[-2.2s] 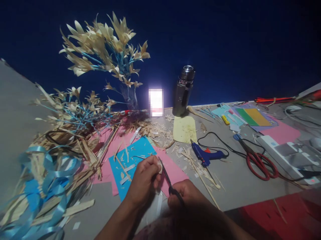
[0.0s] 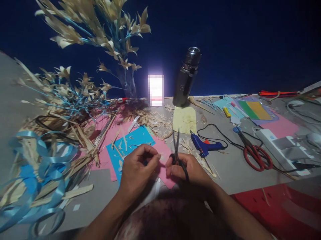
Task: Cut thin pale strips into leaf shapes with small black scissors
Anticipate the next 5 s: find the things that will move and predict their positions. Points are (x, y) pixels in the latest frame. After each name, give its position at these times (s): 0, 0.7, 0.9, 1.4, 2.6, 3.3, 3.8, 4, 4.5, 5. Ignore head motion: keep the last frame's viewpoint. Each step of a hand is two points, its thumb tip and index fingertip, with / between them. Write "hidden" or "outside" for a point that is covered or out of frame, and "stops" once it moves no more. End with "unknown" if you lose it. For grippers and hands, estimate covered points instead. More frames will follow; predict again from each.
small black scissors: (177, 155) (168, 171) (168, 172) (169, 173) (167, 174) (180, 151) (180, 149) (179, 150) (181, 151) (184, 152)
small pale leaf-shaped piece: (161, 162) (154, 156) (154, 156) (154, 159) (155, 162) (162, 165) (164, 163) (162, 161) (165, 165) (166, 160)
left hand: (158, 155)/(156, 157) (152, 155)/(153, 159) (152, 155)/(153, 159) (154, 156)/(151, 156) (154, 158)/(151, 162) (156, 159)/(155, 166) (163, 162)/(160, 163) (162, 159)/(159, 163) (164, 164)/(161, 172) (167, 162)/(165, 166)
right hand: (167, 174)/(168, 170) (165, 192)/(176, 189) (166, 192)/(176, 191) (167, 193)/(177, 191) (164, 196)/(175, 194) (161, 171)/(166, 162) (163, 164)/(169, 158) (159, 167)/(166, 161) (164, 161)/(168, 157) (169, 158)/(172, 158)

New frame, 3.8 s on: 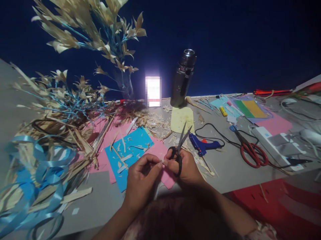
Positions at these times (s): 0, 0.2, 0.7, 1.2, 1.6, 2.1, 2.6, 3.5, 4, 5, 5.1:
small black scissors: (178, 149) (177, 150) (179, 151) (182, 152) (181, 148) (181, 144) (163, 166) (161, 172) (171, 152) (178, 151) (180, 146)
small pale leaf-shaped piece: (163, 163) (160, 161) (163, 165) (165, 160) (164, 163) (161, 156) (146, 154) (145, 156) (149, 157) (161, 158) (160, 158)
left hand: (162, 162)/(159, 164) (161, 159)/(158, 163) (163, 164)/(160, 172) (166, 162)/(164, 166) (162, 161)/(160, 168) (161, 155)/(159, 159) (150, 152)/(147, 157) (149, 157)/(147, 163) (153, 156)/(150, 163) (162, 157)/(159, 160) (161, 158)/(160, 161)
right hand: (162, 164)/(167, 158) (158, 167)/(165, 161) (163, 161)/(167, 157) (167, 158)/(170, 158) (167, 160)/(170, 156) (162, 156)/(168, 151) (160, 183)/(160, 182) (160, 192)/(171, 187) (156, 170)/(161, 166) (162, 159)/(166, 156) (161, 160)/(166, 156)

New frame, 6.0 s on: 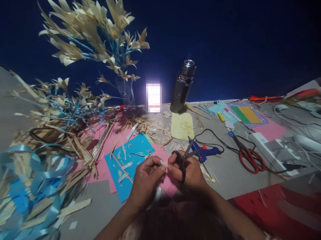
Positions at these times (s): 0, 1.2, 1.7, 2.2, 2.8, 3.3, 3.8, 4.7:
small black scissors: (184, 158) (171, 170) (174, 173) (171, 176) (169, 180) (168, 180) (174, 168) (182, 150)
small pale leaf-shaped piece: (164, 164) (162, 163) (158, 166) (155, 167) (154, 170) (155, 170) (155, 171) (170, 168)
left hand: (165, 166)/(162, 168) (165, 163)/(161, 163) (159, 168)/(157, 159) (157, 166)/(154, 155) (152, 170)/(159, 150) (153, 170)/(161, 151) (153, 171)/(162, 152) (170, 165)/(164, 157)
right hand: (166, 171)/(170, 166) (168, 190)/(169, 188) (172, 193)/(174, 194) (169, 197)/(178, 198) (177, 201)/(186, 198) (178, 200)/(185, 200) unknown

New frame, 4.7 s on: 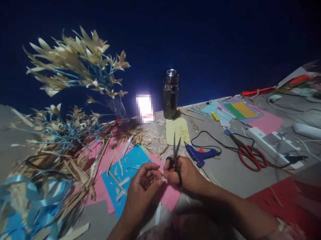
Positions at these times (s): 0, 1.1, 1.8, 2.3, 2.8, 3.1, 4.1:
small black scissors: (175, 158) (187, 134) (190, 134) (188, 137) (186, 139) (183, 138) (161, 200)
small pale leaf-shaped piece: (164, 179) (155, 116) hidden hidden hidden hidden hidden
left hand: (163, 176)/(158, 168) (162, 120)/(161, 122) (157, 175)/(160, 174) (163, 183)/(169, 183) (163, 183)/(170, 181) (164, 183)/(168, 183) (172, 203)/(167, 178)
right hand: (162, 178)/(166, 170) (181, 136)/(183, 135) (183, 135)/(185, 137) (181, 139)/(183, 141) (180, 142)/(183, 144) (180, 142)/(183, 145) (169, 186)/(174, 191)

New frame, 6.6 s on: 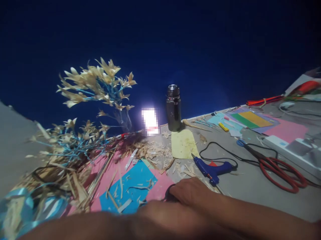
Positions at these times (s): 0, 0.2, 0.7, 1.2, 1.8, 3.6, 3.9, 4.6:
small black scissors: (167, 197) (168, 195) (170, 191) (166, 197) (162, 205) (177, 162) (178, 195) (176, 208)

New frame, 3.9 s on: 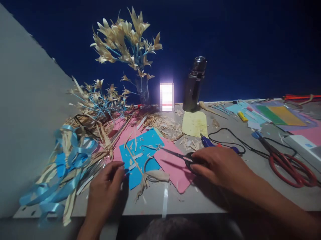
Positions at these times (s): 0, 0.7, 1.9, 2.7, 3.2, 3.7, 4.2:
small black scissors: (182, 157) (177, 166) (174, 164) (173, 165) (183, 161) (172, 184) (171, 180)
long pale husk strip: (151, 176) (156, 175) (172, 184) (147, 179) (144, 172) (146, 180) (145, 176)
left hand: (123, 166)/(124, 163) (153, 175)/(155, 171) (174, 177)/(168, 186) (156, 175)/(149, 185) (152, 168)/(150, 175) (158, 173)/(153, 180) (155, 169)/(151, 172)
right hand: (194, 166)/(195, 166) (186, 177)/(184, 171) (171, 181)/(174, 178) (185, 171)/(183, 168) (187, 178)/(185, 173) (178, 207)/(186, 200) (174, 200)/(188, 195)

